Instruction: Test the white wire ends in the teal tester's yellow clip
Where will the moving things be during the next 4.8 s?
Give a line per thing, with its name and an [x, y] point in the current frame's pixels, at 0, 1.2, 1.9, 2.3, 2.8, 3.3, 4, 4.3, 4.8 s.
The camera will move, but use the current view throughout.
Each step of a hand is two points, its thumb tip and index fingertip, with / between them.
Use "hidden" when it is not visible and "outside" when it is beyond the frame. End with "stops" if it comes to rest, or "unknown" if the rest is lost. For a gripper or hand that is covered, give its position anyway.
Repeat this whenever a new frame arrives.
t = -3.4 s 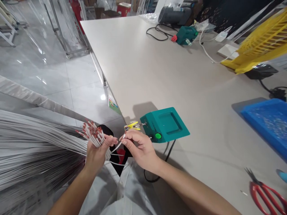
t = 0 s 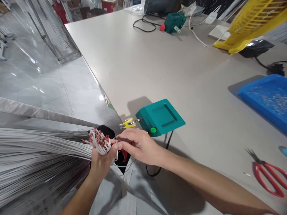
bundle of white wires with red tips: hidden [109, 131] [103, 133] [95, 140] [92, 140] [94, 134] [102, 134] [109, 136] [94, 135]
right hand: [122, 141]/[119, 141] [135, 121]/[135, 123] [125, 133]/[127, 119] [117, 142]/[114, 139] [121, 153]/[119, 162] [109, 157]/[107, 157] [116, 141]/[115, 143] [117, 140]/[118, 144] [120, 138]/[120, 142]

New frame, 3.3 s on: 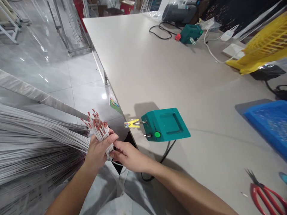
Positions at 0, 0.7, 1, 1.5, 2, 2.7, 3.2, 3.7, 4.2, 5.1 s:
bundle of white wires with red tips: [100, 129] [106, 130] [113, 133] [99, 130] [109, 133] [101, 134] [93, 139] [98, 138] [96, 136] [107, 131]
left hand: [115, 133]/[112, 131] [118, 141]/[116, 139] [122, 145]/[121, 142] [116, 135]/[113, 134] [121, 140]/[120, 139] [117, 140]/[117, 142] [116, 150]/[115, 151] [119, 144]/[118, 146] [116, 140]/[118, 145] [122, 141]/[121, 143]
right hand: [111, 154]/[109, 153] [121, 139]/[119, 141] [122, 138]/[122, 143] [125, 137]/[124, 141] [122, 138]/[120, 139] [129, 135]/[125, 132] [122, 149]/[121, 150] [122, 139]/[120, 144] [125, 147]/[124, 148] [131, 141]/[133, 144]

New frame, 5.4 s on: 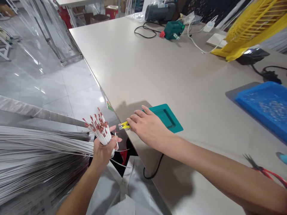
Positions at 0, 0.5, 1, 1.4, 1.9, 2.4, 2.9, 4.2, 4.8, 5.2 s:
bundle of white wires with red tips: [101, 130] [104, 125] [104, 126] [94, 130] [94, 138] [97, 136] [88, 135] [100, 135] [103, 144] [83, 145]
left hand: [117, 136]/[114, 127] [118, 130]/[116, 122] [120, 131]/[116, 123] [112, 135]/[113, 135] [115, 146]/[115, 146] [114, 145]/[113, 150] [106, 139]/[110, 141] [112, 143]/[111, 152] [116, 151]/[115, 154] [106, 153]/[106, 156]
right hand: [132, 124]/[129, 122] [133, 122]/[133, 125] [129, 130]/[127, 120] [124, 131]/[121, 123] [115, 141]/[114, 144] [111, 143]/[110, 142] [115, 138]/[115, 143] [121, 150]/[119, 150] [117, 152]/[114, 155] [106, 150]/[106, 151]

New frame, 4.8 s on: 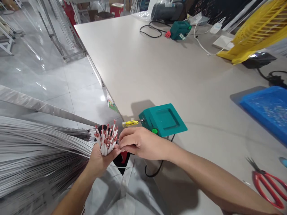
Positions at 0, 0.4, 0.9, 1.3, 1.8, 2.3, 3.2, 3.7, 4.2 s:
bundle of white wires with red tips: [107, 140] [87, 141] [95, 140] [99, 138] [106, 140] [105, 128] [112, 123] [109, 124] [99, 130]
left hand: [119, 148]/[118, 151] [110, 149]/[110, 152] [115, 145]/[115, 148] [116, 143]/[117, 148] [120, 146]/[121, 149] [121, 133]/[118, 125] [126, 129]/[121, 122] [124, 130]/[119, 122] [117, 135]/[117, 134]
right hand: [121, 149]/[118, 152] [111, 146]/[111, 147] [117, 141]/[113, 144] [122, 146]/[123, 148] [120, 143]/[119, 145] [138, 122]/[137, 124] [136, 123]/[138, 122] [134, 131]/[131, 118] [126, 135]/[122, 129]

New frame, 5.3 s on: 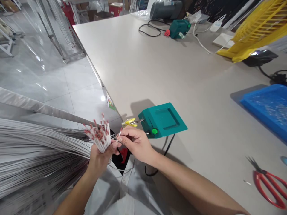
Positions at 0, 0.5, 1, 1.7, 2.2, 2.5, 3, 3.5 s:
bundle of white wires with red tips: [100, 136] [98, 135] [101, 136] [95, 140] [95, 137] [99, 140] [99, 138] [102, 139]
left hand: [116, 142]/[117, 145] [115, 138]/[115, 139] [117, 141]/[117, 145] [114, 148]/[114, 151] [115, 145]/[113, 151] [116, 144]/[118, 145] [116, 143]/[118, 148] [117, 143]/[118, 146]
right hand: [118, 136]/[118, 141] [121, 139]/[113, 139] [120, 136]/[117, 142] [116, 147]/[116, 148] [116, 142]/[115, 145] [118, 138]/[116, 142] [124, 143]/[123, 147] [119, 137]/[118, 143]

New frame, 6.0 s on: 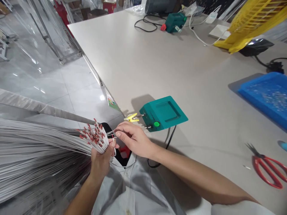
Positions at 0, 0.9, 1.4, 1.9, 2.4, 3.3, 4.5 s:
bundle of white wires with red tips: [97, 137] [103, 138] [111, 142] [106, 128] [108, 118] [110, 117] [94, 128]
left hand: [116, 141]/[117, 145] [119, 144]/[119, 148] [121, 147]/[121, 146] [121, 133]/[119, 126] [124, 125]/[122, 119] [126, 124]/[122, 117] [114, 134]/[114, 135]
right hand: [117, 132]/[115, 136] [122, 142]/[118, 143] [124, 144]/[125, 147] [140, 121]/[133, 113] [138, 119]/[139, 118] [140, 118]/[140, 121] [126, 133]/[120, 127]

